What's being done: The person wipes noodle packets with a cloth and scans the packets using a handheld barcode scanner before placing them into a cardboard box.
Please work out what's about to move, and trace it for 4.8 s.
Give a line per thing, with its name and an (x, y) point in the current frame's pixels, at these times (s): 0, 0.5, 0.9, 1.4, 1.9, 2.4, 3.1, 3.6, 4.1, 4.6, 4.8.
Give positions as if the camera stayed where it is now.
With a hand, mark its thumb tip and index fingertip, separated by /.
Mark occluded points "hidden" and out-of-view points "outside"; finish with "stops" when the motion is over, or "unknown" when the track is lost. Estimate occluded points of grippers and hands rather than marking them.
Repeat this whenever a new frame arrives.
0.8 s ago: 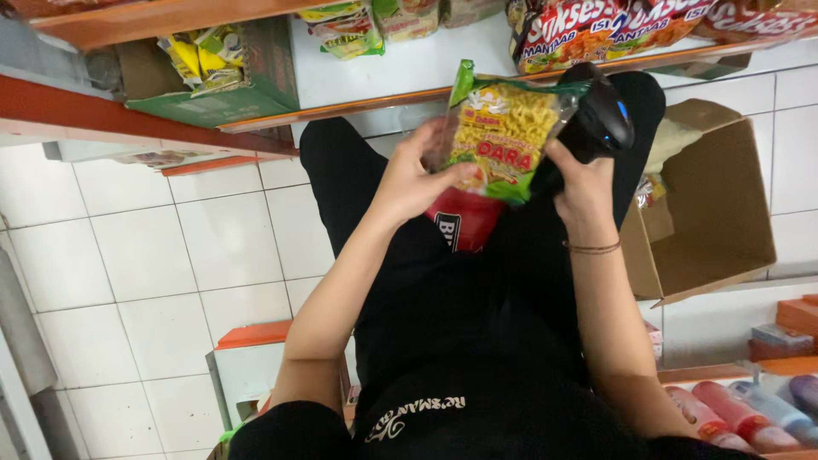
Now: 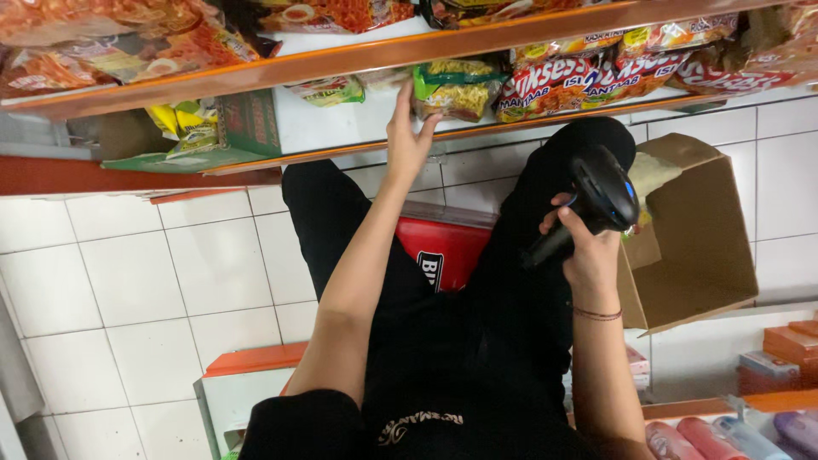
black handheld barcode scanner: (601, 189) (585, 172) (670, 169) (605, 244) (549, 252) (553, 244) (608, 180) (610, 122) (476, 271) (469, 314) (454, 311)
green and yellow noodle packet: (456, 89) (405, 98) stops
green and yellow noodle packet: (651, 220) (651, 220) (651, 220) (651, 220) (651, 220) (660, 208) (727, 243) (686, 264) (629, 213) (575, 212) (544, 213)
left hand: (442, 113)/(411, 75) (451, 130)/(401, 91) (611, 227)/(623, 172) (575, 251)/(595, 237) (542, 255)/(541, 251) (551, 253)/(548, 247) (591, 247)/(609, 204) (584, 215)/(595, 165) (482, 318)/(473, 289) (474, 363)/(468, 318) (457, 361)/(448, 302)
right hand: (561, 211)/(574, 189) (546, 195)/(557, 177) (626, 219)/(660, 177) (655, 211)/(693, 225) (599, 191)/(630, 213) (616, 205)/(619, 215) (622, 287)/(674, 261) (623, 300)/(618, 211) (581, 213)/(607, 184) (554, 200)/(582, 170) (534, 200)/(566, 169)

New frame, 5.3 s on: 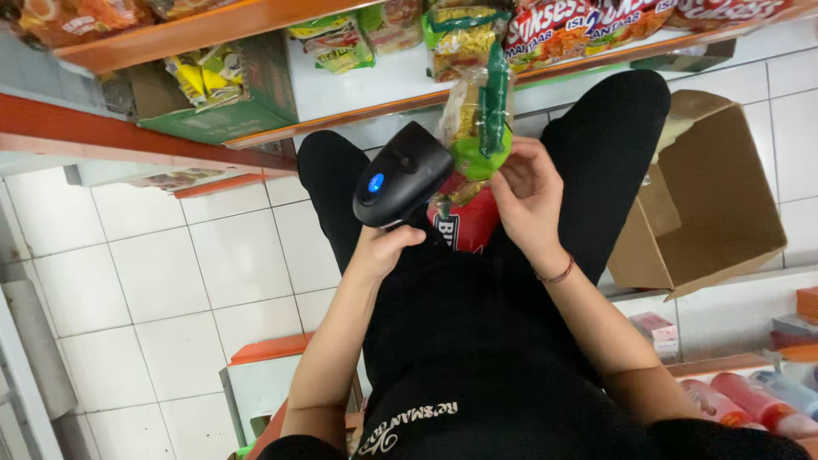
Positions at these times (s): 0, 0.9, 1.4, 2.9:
black handheld barcode scanner: (401, 176) (368, 115) (367, 100) (649, 150)
green and yellow noodle packet: (474, 125) (409, 55) (398, 42) (384, 43)
left hand: (418, 240)/(417, 188) (386, 159)/(381, 137) (390, 134)/(381, 113) (632, 187)/(635, 165)
right hand: (488, 171)/(507, 141) (421, 90)/(430, 50) (422, 74)/(445, 27) (666, 177)/(710, 158)

